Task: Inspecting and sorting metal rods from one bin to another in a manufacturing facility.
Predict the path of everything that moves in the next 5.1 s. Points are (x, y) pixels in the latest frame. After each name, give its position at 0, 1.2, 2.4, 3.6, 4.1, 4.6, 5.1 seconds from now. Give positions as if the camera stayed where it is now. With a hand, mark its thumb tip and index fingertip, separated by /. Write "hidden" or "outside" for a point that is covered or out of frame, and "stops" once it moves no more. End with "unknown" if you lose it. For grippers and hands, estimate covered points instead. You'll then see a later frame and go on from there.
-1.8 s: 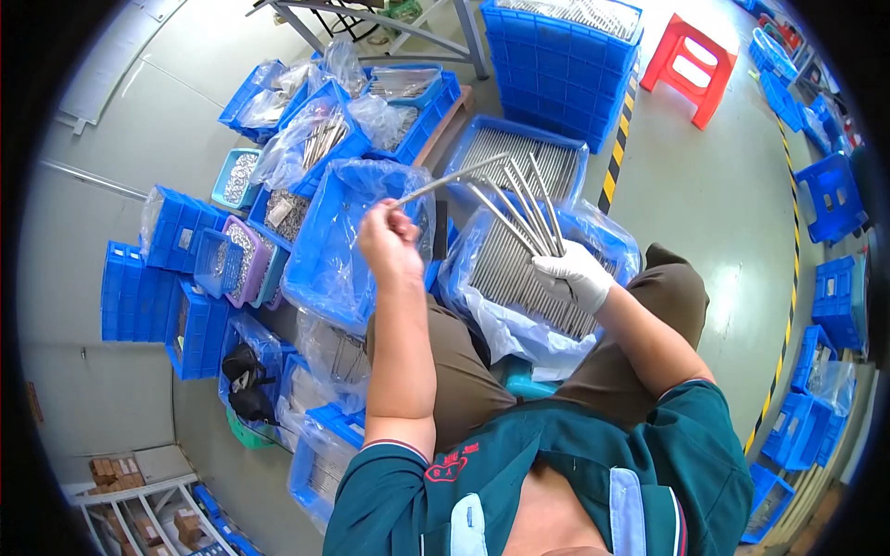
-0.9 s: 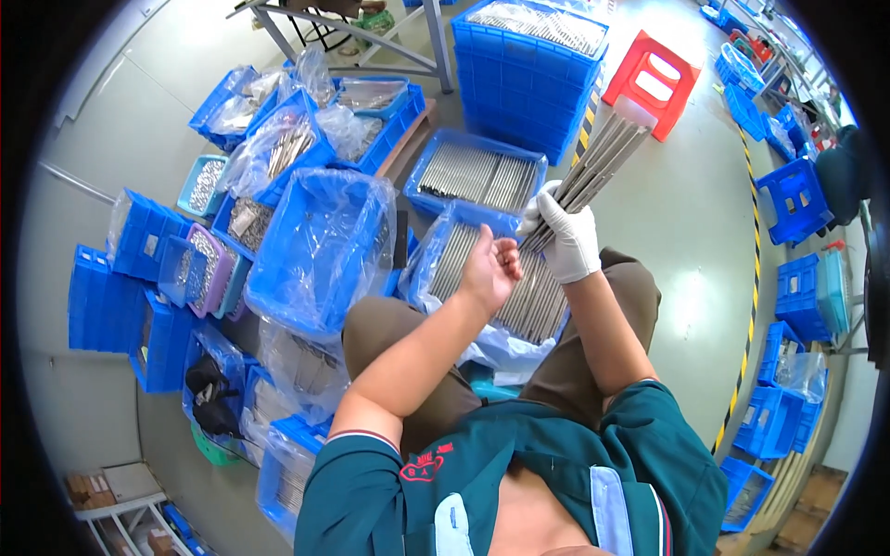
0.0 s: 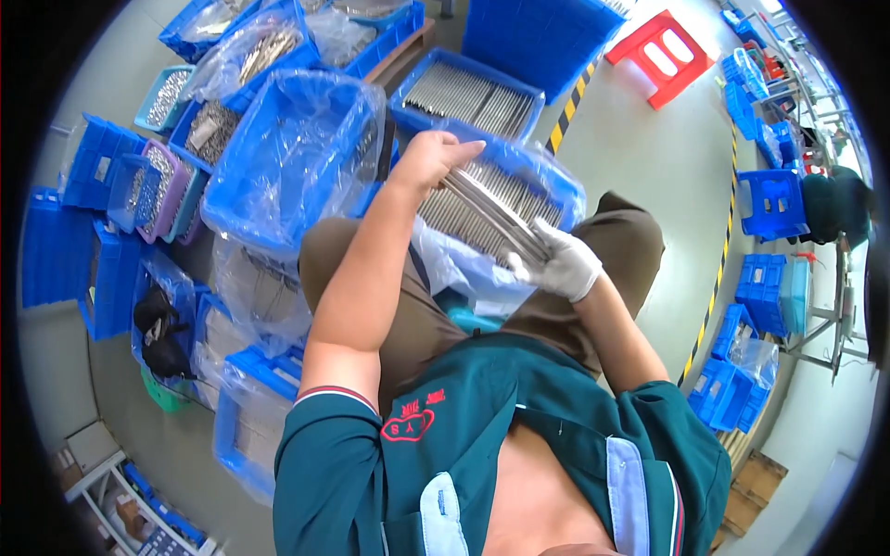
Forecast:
bundle of metal rods: (494, 215) (495, 152) (511, 135) (513, 142) (514, 140) (502, 155) (502, 160)
left hand: (485, 142)/(463, 159) (392, 104)/(428, 112) (457, 115)/(463, 116) (458, 114)/(457, 112) (422, 93)/(424, 94) (445, 110)/(450, 115) (449, 119)/(449, 123)
right hand: (550, 213)/(520, 227) (511, 188)/(515, 196) (519, 176)/(519, 182) (523, 178)/(535, 181) (528, 176)/(538, 182) (521, 190)/(520, 198) (526, 190)/(524, 201)

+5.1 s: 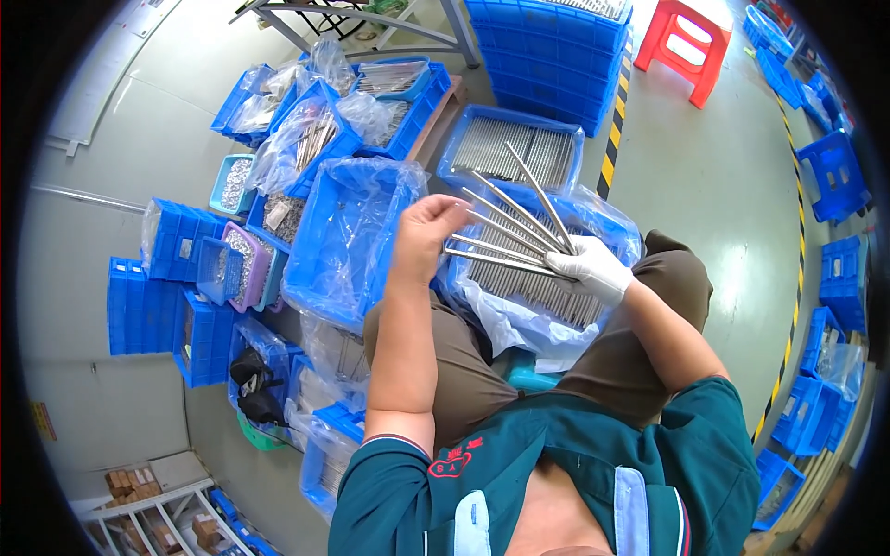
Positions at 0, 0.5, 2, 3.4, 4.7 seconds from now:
bundle of metal rods: (517, 231) (515, 238) (507, 261) (541, 191) (532, 153)
left hand: (458, 203)/(461, 205) (455, 202)/(457, 201) (446, 198)/(450, 199) (419, 193)/(429, 195) (394, 202)/(414, 212)
right hand: (547, 255)/(551, 264) (544, 260)/(542, 266) (538, 279)/(541, 276) (540, 207)/(533, 209) (536, 165)/(540, 168)

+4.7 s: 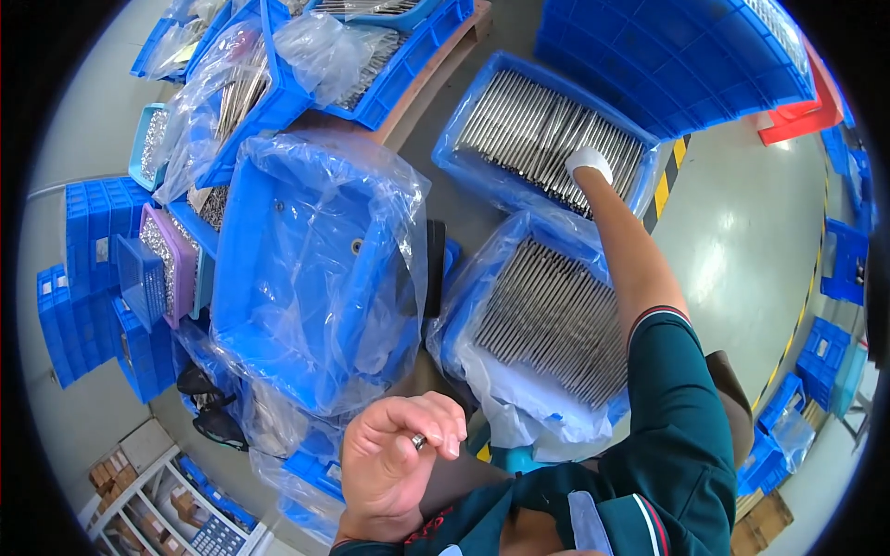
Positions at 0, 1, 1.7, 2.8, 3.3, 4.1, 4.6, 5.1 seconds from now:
bundle of metal rods: hidden hidden hidden (559, 277) (596, 333) (653, 442) (566, 404) (540, 470)
small metal fitting: (419, 441) (440, 455) hidden hidden hidden hidden hidden hidden
left hand: (402, 452)/(436, 437) (424, 466)/(458, 448) (475, 432)/(495, 422) (382, 436)/(408, 424) (401, 412)/(430, 399) (545, 336)/(566, 366) (450, 332)/(452, 334) (484, 391)/(475, 395)
right hand: (574, 160)/(576, 161) (564, 165)/(567, 139) (647, 245)/(647, 236) (560, 302)/(566, 300) (587, 308)/(590, 320) (665, 546)/(679, 517) (693, 406)/(620, 415) (598, 474)/(537, 503)

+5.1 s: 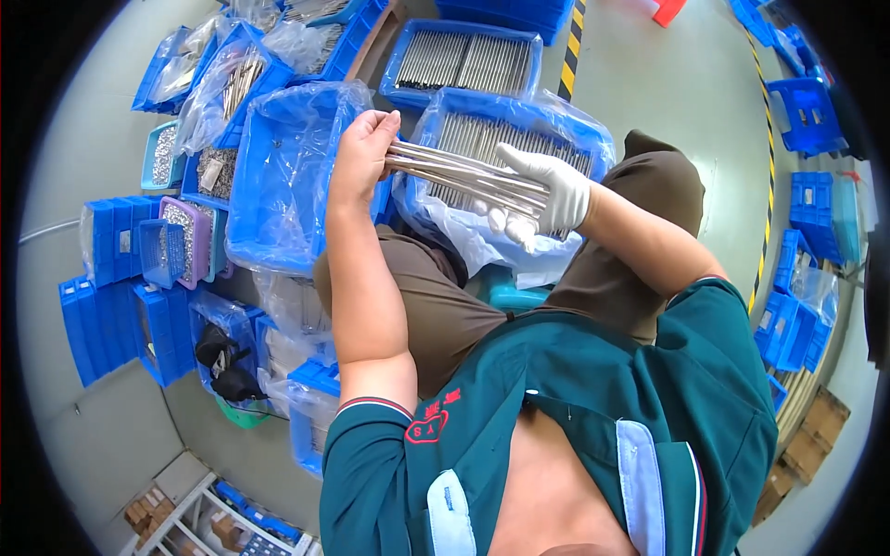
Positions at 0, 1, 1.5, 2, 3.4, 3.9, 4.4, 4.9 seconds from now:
bundle of metal rods: (466, 175) (463, 134) (482, 117) (488, 113) (474, 129) (474, 132) (467, 154) (468, 160)
left hand: (396, 112)/(398, 128) (335, 103)/(353, 110) (388, 106)/(395, 110) (409, 111)/(412, 116) (401, 108)/(402, 108) (432, 123)/(430, 123) (406, 112)/(410, 113) (407, 120)/(408, 119)
right hand: (505, 145)/(471, 196) (496, 173)/(500, 192) (512, 156)/(515, 164) (518, 153)/(517, 158) (517, 153)/(522, 156) (517, 156)/(526, 154) (509, 173)/(515, 174) (508, 178)/(515, 182)

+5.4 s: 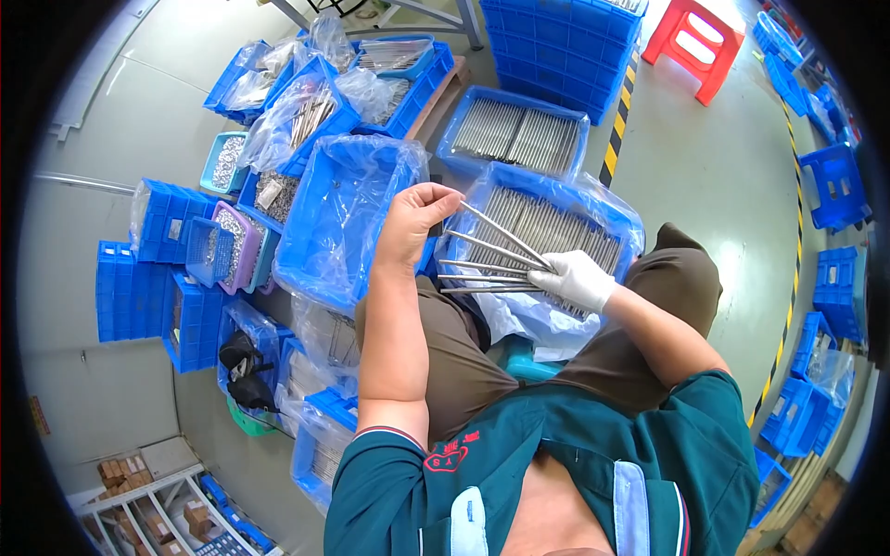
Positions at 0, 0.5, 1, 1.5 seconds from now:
bundle of metal rods: (498, 261) (505, 257) (524, 156) (521, 128)
left hand: (457, 196)/(460, 195) (426, 183)/(429, 181) (428, 186)/(437, 188) (405, 187)/(420, 194)
right hand: (531, 276)/(539, 278) (535, 272)/(543, 283) (515, 169)/(508, 170) (512, 139)/(507, 139)

